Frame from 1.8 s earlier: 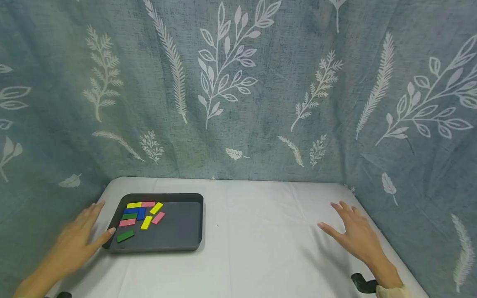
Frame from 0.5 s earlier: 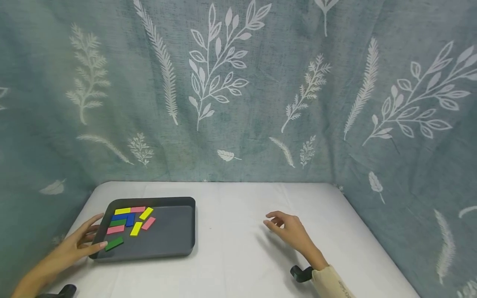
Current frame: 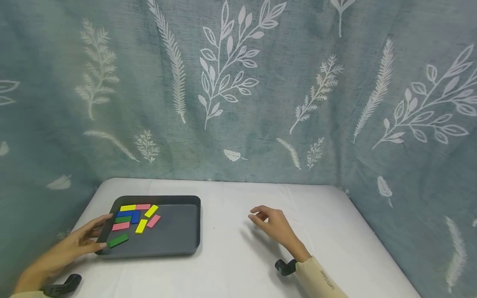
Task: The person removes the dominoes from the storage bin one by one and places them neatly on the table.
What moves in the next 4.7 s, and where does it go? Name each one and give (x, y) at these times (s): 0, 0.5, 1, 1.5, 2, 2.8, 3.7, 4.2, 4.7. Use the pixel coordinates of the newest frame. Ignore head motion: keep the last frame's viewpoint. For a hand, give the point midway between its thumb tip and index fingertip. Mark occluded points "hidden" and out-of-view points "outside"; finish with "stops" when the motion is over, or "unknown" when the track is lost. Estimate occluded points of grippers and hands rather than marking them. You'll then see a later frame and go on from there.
pink domino: (154, 221) (154, 221) (154, 221) (154, 221) (152, 221) (156, 217) (167, 207) (187, 201) (207, 199)
right hand: (255, 212) (228, 206) (201, 206) (175, 207) (164, 212) (164, 215) (175, 206) (193, 201) (213, 198)

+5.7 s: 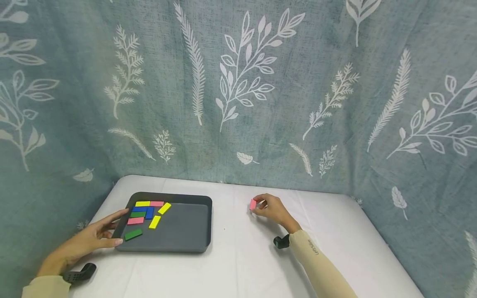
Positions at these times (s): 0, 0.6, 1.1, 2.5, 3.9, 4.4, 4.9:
right hand: (258, 203) (257, 204) (257, 203) (212, 195) (175, 206) stops

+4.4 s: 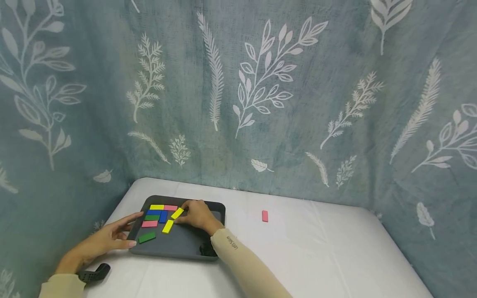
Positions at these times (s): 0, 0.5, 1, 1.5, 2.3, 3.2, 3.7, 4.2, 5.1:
yellow domino: (177, 213) (178, 213) (184, 212) (206, 206) (250, 208) (276, 212) (277, 215) stops
right hand: (187, 213) (185, 211) (191, 211) (213, 205) (255, 208) (280, 211) (283, 214) (281, 214) (274, 210)

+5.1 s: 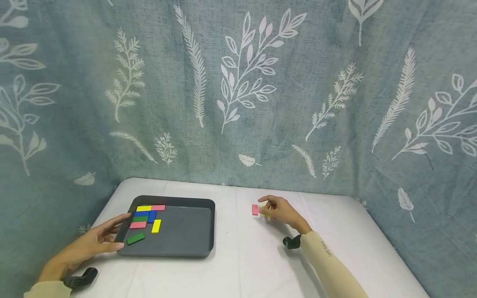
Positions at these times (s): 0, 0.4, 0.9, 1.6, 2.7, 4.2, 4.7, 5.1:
yellow domino: (156, 225) (156, 225) (156, 225) (156, 225) (156, 225) (164, 217) (188, 208) (212, 204)
right hand: (264, 204) (245, 201) (220, 199) (193, 204) (168, 218) (173, 214) (196, 206) (220, 203)

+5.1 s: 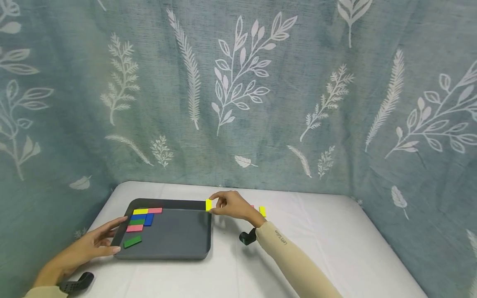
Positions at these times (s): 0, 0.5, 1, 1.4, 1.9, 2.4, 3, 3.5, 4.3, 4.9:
yellow domino: (209, 205) (239, 204) (261, 206) (270, 210) stops
right hand: (216, 204) (245, 204) (267, 206) (275, 208) (278, 211) (278, 210) (275, 205) (254, 200) (205, 204) (187, 206)

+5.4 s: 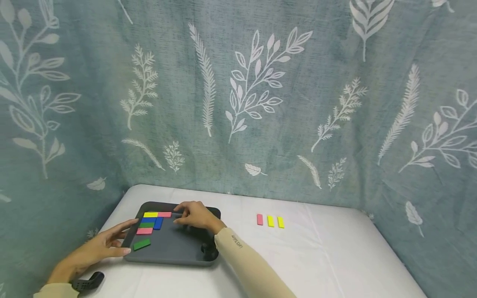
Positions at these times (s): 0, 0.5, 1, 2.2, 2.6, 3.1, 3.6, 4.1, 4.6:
pink domino: (165, 214) (164, 214) (167, 220) (182, 217) (198, 212) (219, 208) (245, 210) (271, 215) (288, 221)
right hand: (182, 214) (177, 217) (180, 221) (190, 215) (207, 211) (227, 208) (252, 210) (277, 214) (293, 219)

